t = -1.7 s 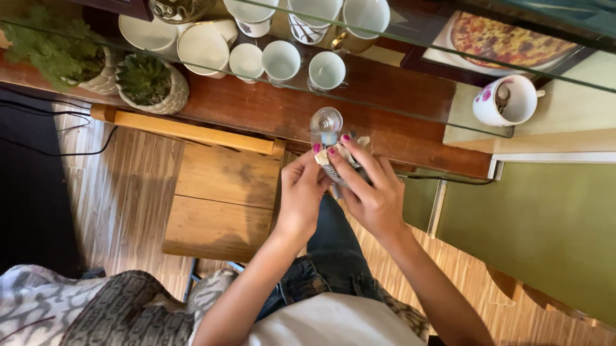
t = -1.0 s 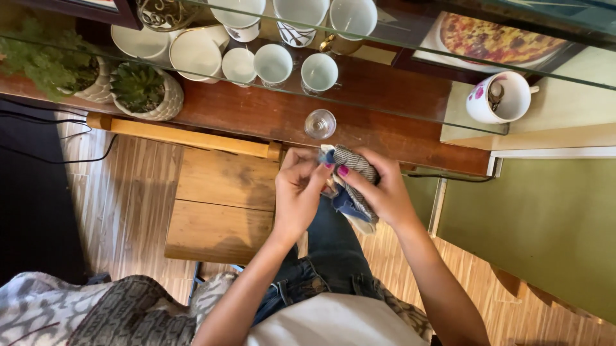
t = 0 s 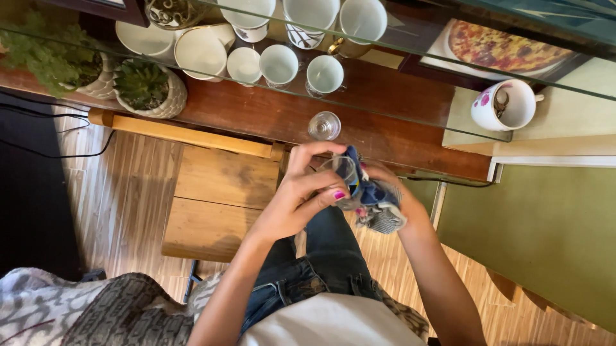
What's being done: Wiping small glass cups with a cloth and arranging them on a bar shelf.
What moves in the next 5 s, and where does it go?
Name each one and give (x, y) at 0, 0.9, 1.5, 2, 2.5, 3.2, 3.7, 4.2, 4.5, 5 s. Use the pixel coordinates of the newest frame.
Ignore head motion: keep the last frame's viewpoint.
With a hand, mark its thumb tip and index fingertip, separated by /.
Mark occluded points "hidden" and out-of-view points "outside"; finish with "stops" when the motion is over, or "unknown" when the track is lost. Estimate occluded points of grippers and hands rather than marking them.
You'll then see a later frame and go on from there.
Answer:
shot glass with blue and yellow label: (342, 177) (325, 155) (326, 173) (330, 164) (342, 144) (325, 131) stops
striped gray and blue cloth: (375, 198) (370, 168) (366, 176) (349, 197) (349, 177) (334, 159) (334, 160) (335, 157) (331, 160) (358, 173)
left hand: (341, 195)/(342, 191) (312, 161)/(322, 162) (338, 193)/(329, 179) (325, 190)/(318, 160) (326, 173)/(316, 134) (321, 162)/(310, 117) (318, 156)/(312, 114) (322, 153)/(317, 112) (320, 152)/(314, 113) (324, 148)/(313, 112)
right hand: (371, 170)/(353, 163) (370, 153)/(363, 138) (364, 163)/(361, 139) (337, 195)/(341, 172) (342, 172)/(350, 150) (328, 159)/(331, 137) (327, 161)/(334, 118) (330, 161)/(336, 115) (329, 163)/(333, 112) (372, 152)/(364, 128)

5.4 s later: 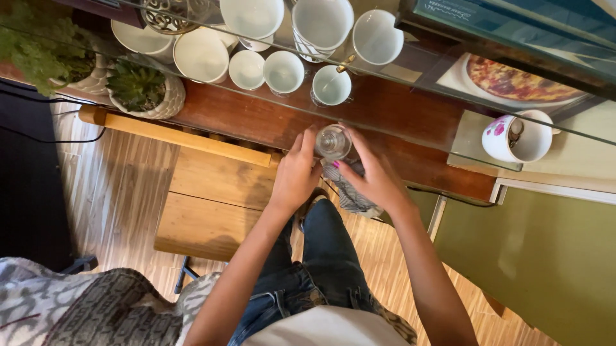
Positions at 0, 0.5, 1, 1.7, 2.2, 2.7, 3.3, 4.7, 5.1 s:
shot glass with blue and yellow label: (333, 142) (339, 144) (339, 142) (338, 144) (360, 156) (410, 170) (473, 186) (477, 177) (466, 177)
clear shot glass: (332, 146) (338, 148) (338, 145) (337, 148) (359, 160) (410, 174) (475, 190) (479, 181) (467, 181)
striped gray and blue cloth: (351, 189) (354, 190) (353, 191) (350, 192) (361, 205) (403, 218) (463, 233) stops
left hand: (320, 163)/(316, 125) (324, 164)/(321, 132) (326, 163)/(322, 129) (326, 147)/(325, 126) (349, 152)/(342, 147) (404, 167)/(397, 153) (474, 185)/(460, 166) (477, 175)/(459, 163) (458, 176)/(429, 159)
right hand: (338, 165)/(344, 125) (339, 167)/(351, 122) (342, 167)/(344, 126) (332, 169)/(346, 125) (350, 173)/(365, 145) (400, 187)/(416, 164) (460, 201)/(479, 178) (468, 192)/(489, 173) (463, 195)/(480, 177)

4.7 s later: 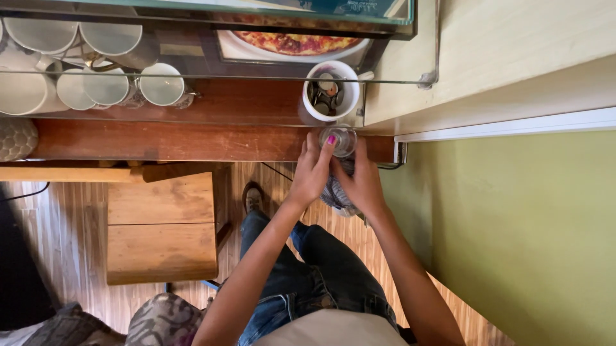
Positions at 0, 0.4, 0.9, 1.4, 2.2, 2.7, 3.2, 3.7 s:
shot glass with blue and yellow label: (338, 140) (334, 143) (271, 150) (164, 161) (66, 141) (62, 143) (60, 144) (65, 139)
clear shot glass: (337, 144) (333, 147) (271, 154) (167, 165) (68, 145) (65, 147) (63, 147) (68, 142)
striped gray and blue cloth: (338, 192) (335, 195) (283, 202) (188, 206) (108, 183) (106, 180) (100, 177) (100, 167)
left hand: (330, 139)/(325, 131) (325, 144)/(308, 135) (260, 153)/(256, 146) (151, 168)/(153, 150) (60, 145)/(61, 140) (56, 146)/(51, 145) (57, 145)/(56, 149) (57, 145)/(67, 145)
right hand: (332, 158)/(348, 134) (327, 161)/(340, 140) (267, 171)/(275, 147) (168, 182)/(169, 157) (81, 160)/(65, 132) (77, 160)/(65, 131) (71, 159)/(60, 127) (76, 156)/(62, 120)

